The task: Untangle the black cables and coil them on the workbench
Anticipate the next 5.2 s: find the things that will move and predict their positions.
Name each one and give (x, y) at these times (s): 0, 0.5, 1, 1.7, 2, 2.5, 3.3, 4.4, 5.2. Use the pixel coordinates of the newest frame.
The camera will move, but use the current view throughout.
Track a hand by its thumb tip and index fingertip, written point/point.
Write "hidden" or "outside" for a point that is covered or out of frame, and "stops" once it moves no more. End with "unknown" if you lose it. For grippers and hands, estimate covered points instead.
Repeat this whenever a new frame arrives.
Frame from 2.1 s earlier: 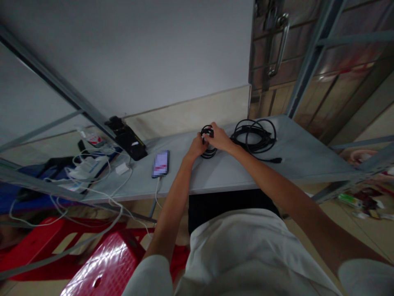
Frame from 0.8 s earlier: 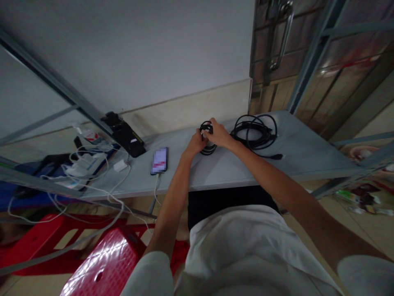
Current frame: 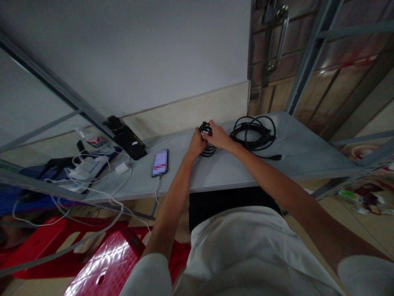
right hand: (203, 134)/(205, 128) (203, 134)/(205, 128) (203, 134)/(205, 128) (203, 135)/(204, 127) (204, 136)/(206, 128) (204, 137)/(205, 130) (206, 137)/(205, 130) (206, 137)/(207, 133) (209, 137)/(207, 136)

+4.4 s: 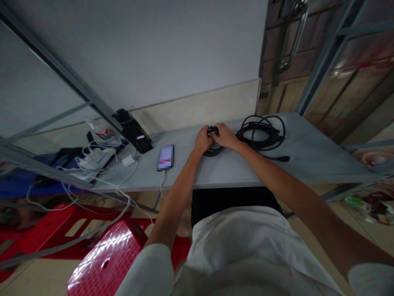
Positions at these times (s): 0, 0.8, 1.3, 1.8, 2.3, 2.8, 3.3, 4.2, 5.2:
right hand: (212, 134)/(213, 130) (215, 134)/(214, 133) (214, 137)/(214, 135) (215, 140)/(212, 135) (214, 141)/(214, 136) (212, 144)/(213, 138) (211, 144)/(213, 141) (210, 144)/(212, 141) (213, 140)/(215, 138)

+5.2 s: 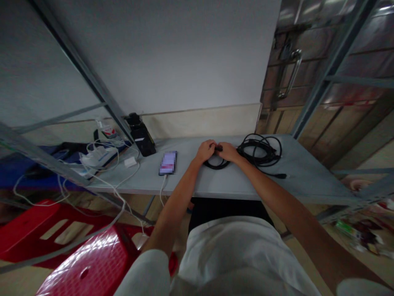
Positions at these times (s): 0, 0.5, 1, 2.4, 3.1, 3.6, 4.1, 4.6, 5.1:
loosely looped black cable: (261, 150) (261, 150) (265, 142) (270, 133) (233, 132) (212, 131) (215, 137) (218, 137) (226, 134)
left hand: (213, 146)/(217, 148) (218, 149)/(218, 148) (217, 148)/(218, 149) (218, 148)/(219, 150) (224, 150)/(225, 143) (223, 144)/(224, 143) (222, 145)/(223, 145) (224, 142)/(223, 143) (223, 141)/(223, 143)
right hand: (215, 151)/(217, 150) (215, 155)/(211, 146) (256, 164)/(258, 148) (284, 86)/(277, 101) unknown

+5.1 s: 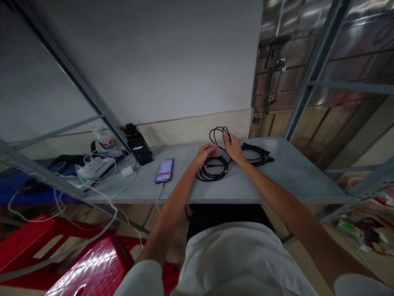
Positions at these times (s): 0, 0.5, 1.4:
loosely looped black cable: (220, 139) (231, 135) (212, 143)
left hand: (217, 146)/(218, 148) (221, 153)/(223, 151) (231, 162)/(228, 159)
right hand: (224, 133)/(225, 143) (252, 121)/(244, 135) (225, 132)/(223, 144)

